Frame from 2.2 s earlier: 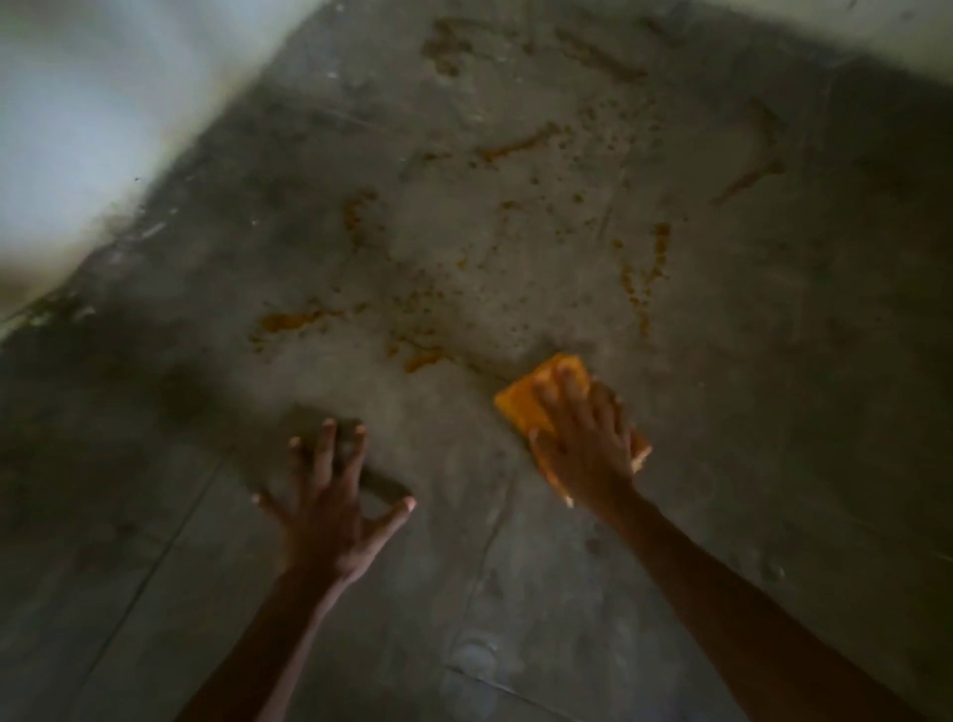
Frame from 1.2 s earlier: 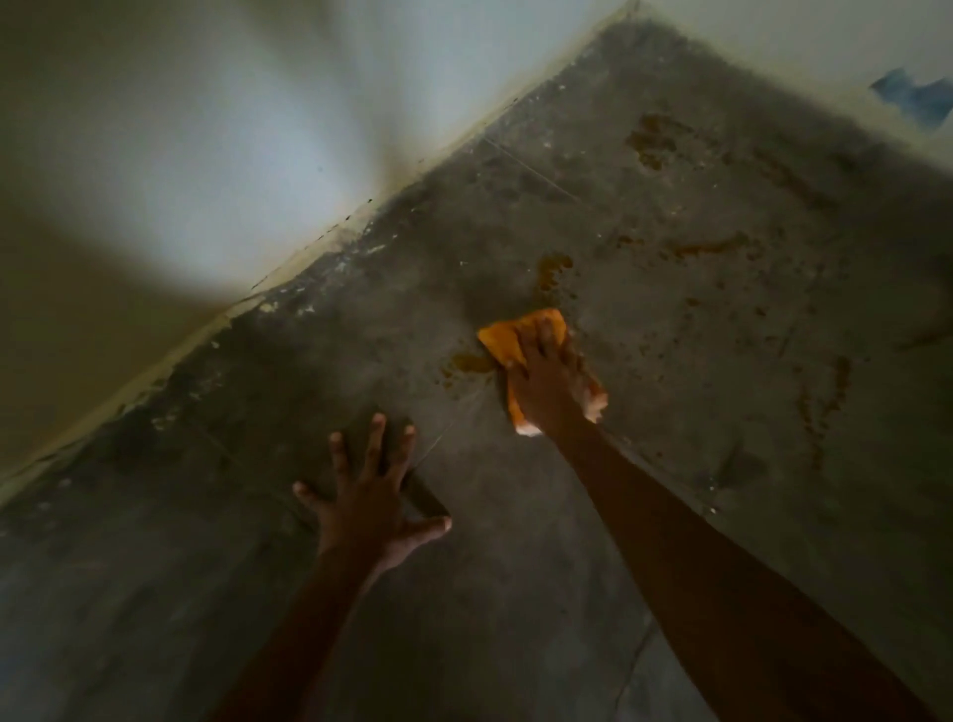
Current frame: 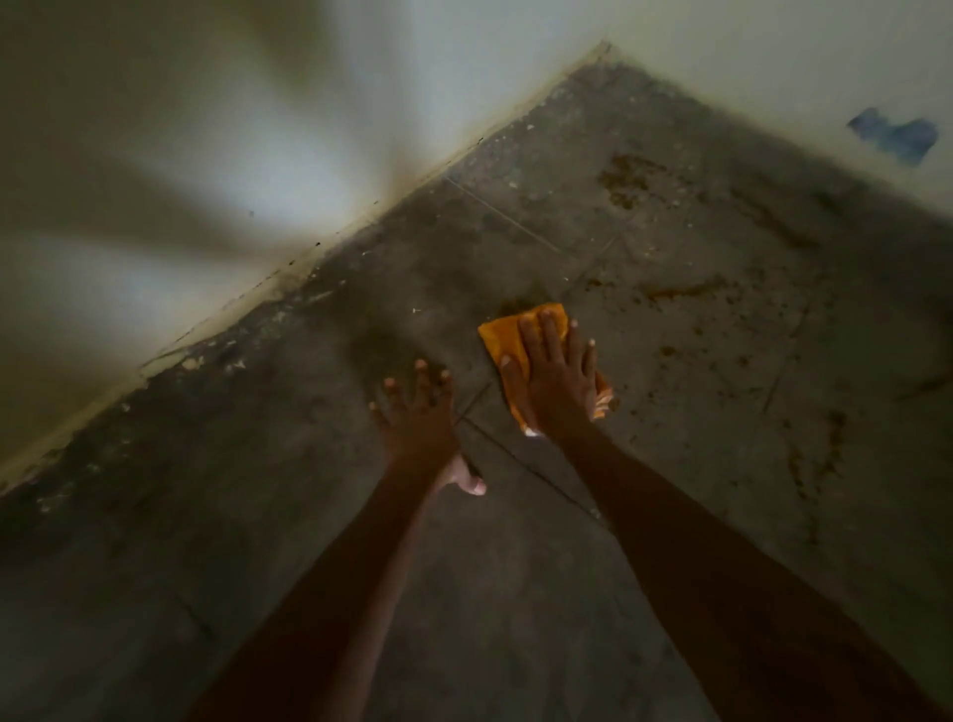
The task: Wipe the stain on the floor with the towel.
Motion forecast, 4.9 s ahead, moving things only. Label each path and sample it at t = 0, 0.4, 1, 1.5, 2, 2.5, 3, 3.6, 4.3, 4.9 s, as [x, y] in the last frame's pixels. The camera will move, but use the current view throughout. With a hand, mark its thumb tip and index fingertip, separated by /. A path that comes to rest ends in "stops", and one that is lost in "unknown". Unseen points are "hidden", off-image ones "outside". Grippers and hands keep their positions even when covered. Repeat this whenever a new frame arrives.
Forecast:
orange towel: [542, 366] [568, 379] [679, 400] [719, 465] [777, 533] [678, 563] [683, 590] [681, 575] [695, 578] [692, 542]
left hand: [485, 488]/[440, 366] [483, 480]/[449, 359] [481, 480]/[455, 360] [613, 554]/[598, 437] [604, 550]/[599, 429] [587, 577]/[602, 444] [548, 591]/[584, 460] [549, 590]/[587, 461] [552, 590]/[585, 461] [552, 580]/[586, 461]
right hand: [507, 360]/[527, 325] [540, 393]/[540, 351] [655, 382]/[664, 354] [698, 464]/[698, 426] [746, 529]/[747, 477] [645, 603]/[626, 539] [652, 624]/[631, 566] [644, 579]/[634, 521] [663, 595]/[643, 529] [642, 536]/[642, 489]

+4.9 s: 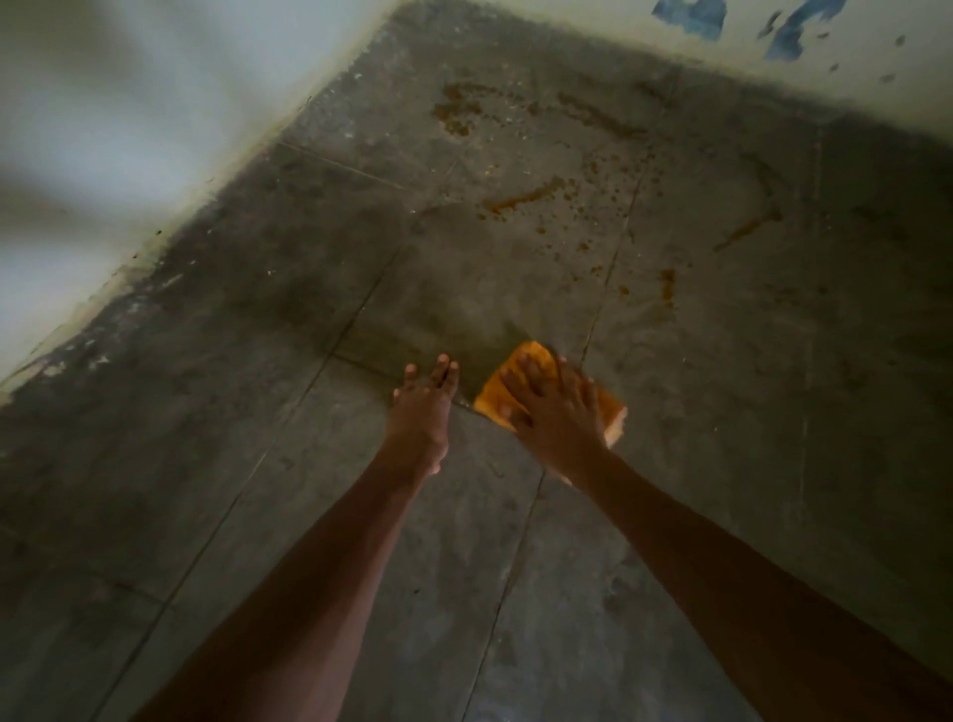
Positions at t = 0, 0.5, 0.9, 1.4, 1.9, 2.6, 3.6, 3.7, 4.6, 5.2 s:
orange towel: [548, 403] [708, 472] [815, 532] [869, 497] [877, 460] [711, 379] [857, 590] [929, 672] [950, 523] outside
left hand: [438, 467]/[449, 362] [478, 441]/[476, 379] [679, 524]/[679, 403] [678, 523]/[673, 401] [673, 523]/[672, 400] [625, 482]/[597, 371] [635, 486]/[637, 414] [710, 556]/[716, 476] [819, 637]/[812, 484] [816, 635]/[808, 483]
right hand: [503, 409]/[504, 374] [672, 465]/[686, 424] [780, 525]/[792, 480] [834, 488]/[844, 451] [852, 434]/[881, 419] [677, 369]/[702, 336] [813, 589]/[837, 543] [880, 666]/[905, 616] [911, 530]/[921, 485] [951, 529]/outside

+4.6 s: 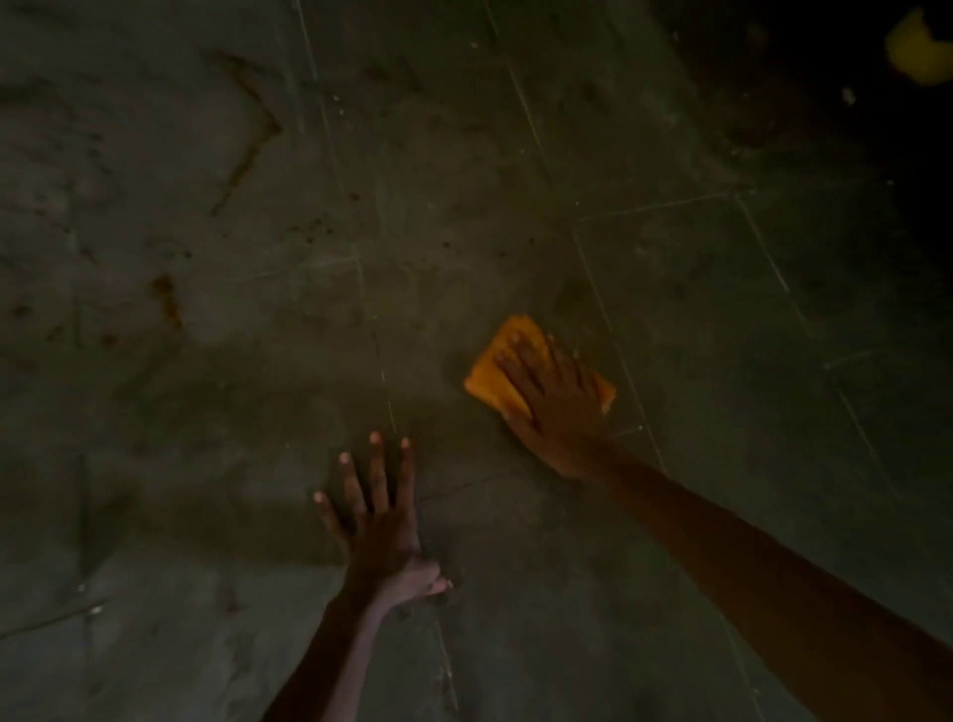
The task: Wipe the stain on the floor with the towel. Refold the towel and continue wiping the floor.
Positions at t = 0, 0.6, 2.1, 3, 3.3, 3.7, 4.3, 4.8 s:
orange towel: [535, 383] [552, 363] [543, 606] hidden outside hidden hidden hidden
left hand: [452, 585]/[395, 442] [453, 581]/[393, 442] [448, 650]/[417, 590] unknown
right hand: [509, 410]/[507, 358] [534, 390]/[525, 334] [515, 593]/[517, 548] unknown

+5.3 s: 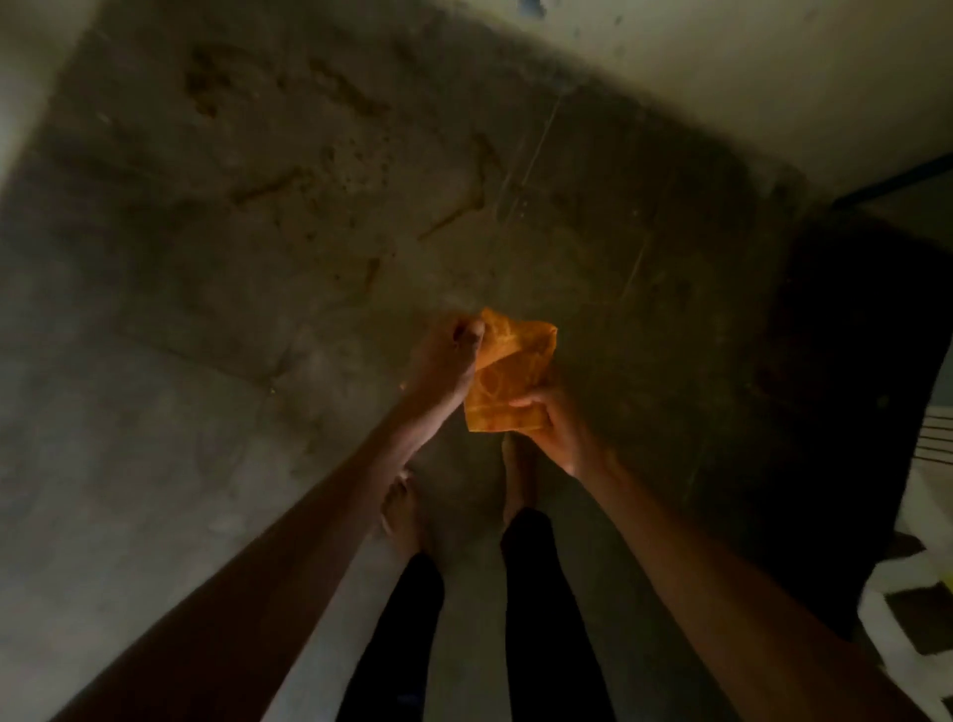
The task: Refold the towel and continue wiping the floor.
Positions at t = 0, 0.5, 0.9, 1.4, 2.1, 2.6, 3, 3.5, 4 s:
orange towel: [509, 374] [490, 344] [526, 317] [551, 312] [557, 309] [576, 344] [594, 296] [652, 286] [668, 282]
left hand: [483, 313]/[483, 336] [506, 284]/[502, 286] [538, 251]/[542, 261] [539, 271]/[545, 273] [541, 286]/[535, 281] [526, 313]/[539, 266] stops
right hand: [514, 418]/[507, 400] [494, 353]/[490, 339] [531, 303]/[524, 295] [574, 294]/[572, 284] [561, 317]/[574, 306] [550, 371]/[561, 360] [571, 277]/[597, 259] [633, 266]/[668, 258] [646, 263]/[687, 257]

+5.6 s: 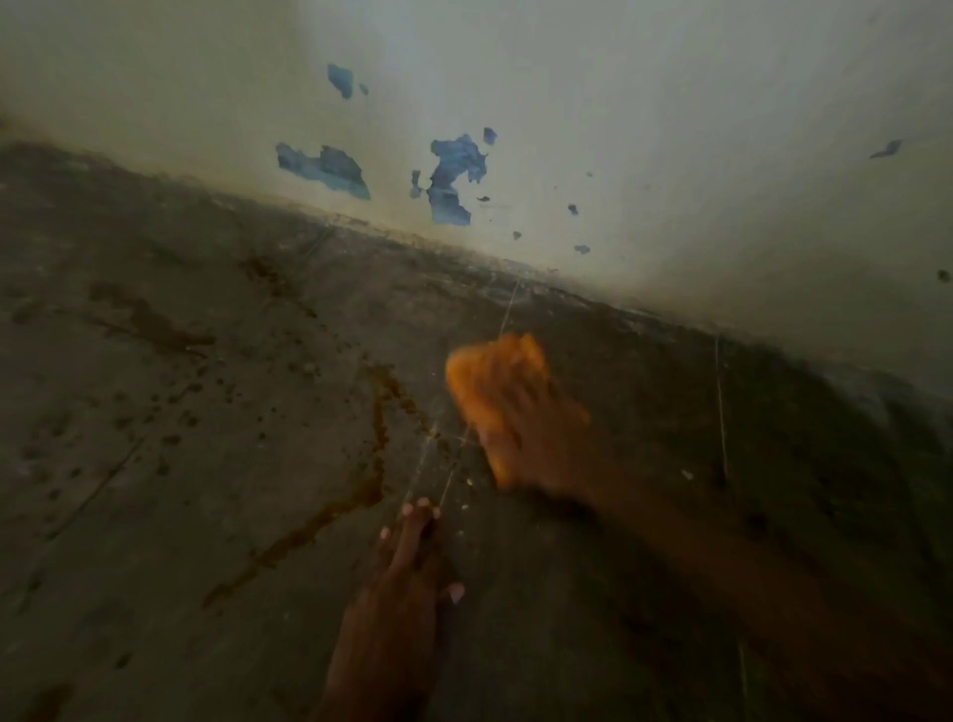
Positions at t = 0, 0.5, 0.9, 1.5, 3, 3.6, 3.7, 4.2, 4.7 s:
orange towel: [511, 406] [464, 456] [433, 542] [491, 516] outside outside outside [88, 482] [112, 522]
left hand: [469, 576]/[445, 502] [432, 592]/[414, 500] [364, 651]/[357, 564] [314, 682]/[323, 582] outside outside outside outside outside
right hand: [485, 429]/[482, 366] [452, 490]/[429, 426] [425, 586]/[385, 512] [460, 545]/[452, 472] outside outside outside [31, 515]/[77, 438] [87, 562]/[87, 503]

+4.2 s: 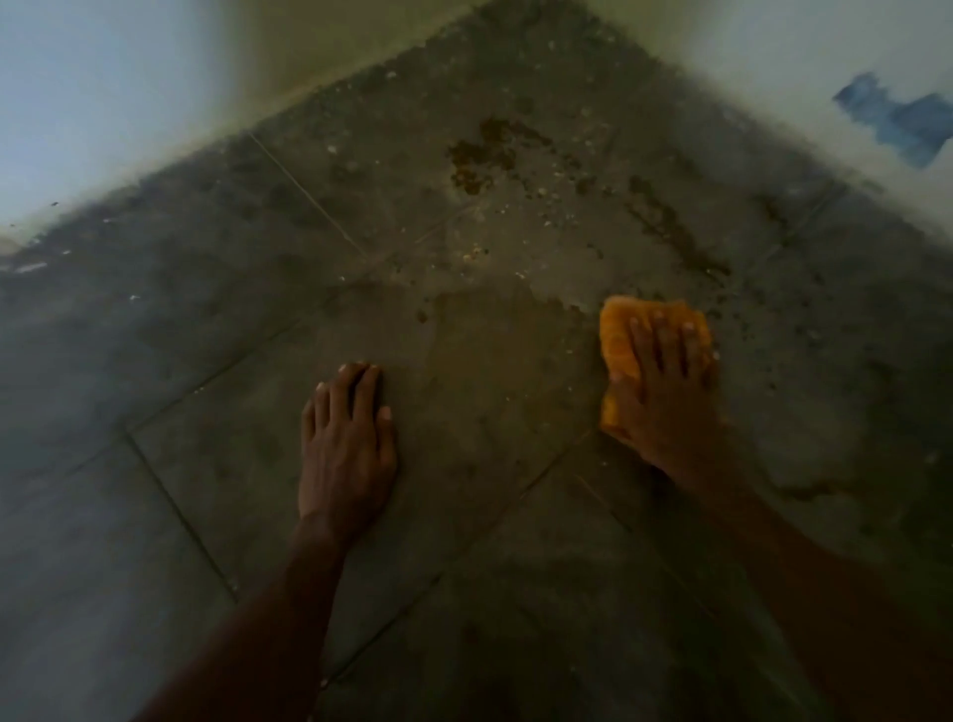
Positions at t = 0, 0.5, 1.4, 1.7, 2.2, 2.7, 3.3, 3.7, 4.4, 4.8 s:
orange towel: [657, 366] [666, 405] [886, 545] [911, 385] [844, 349] [824, 297] [868, 314] [792, 308] [662, 234] [637, 242]
left hand: [384, 410]/[371, 372] [385, 411]/[369, 373] [724, 428]/[715, 376] [721, 430]/[719, 375] [728, 426]/[726, 370] [732, 428]/[729, 369] [728, 425]/[711, 366] [715, 420]/[703, 364] [581, 248]/[554, 191] [565, 266]/[537, 215]
right hand: [620, 373]/[640, 322] [647, 427]/[637, 378] [840, 560]/[835, 505] [858, 377]/[897, 341] [804, 354]/[826, 310] [786, 302]/[798, 261] [834, 329]/[849, 273] [772, 335]/[765, 291] [636, 258]/[639, 206] [611, 269]/[612, 212]

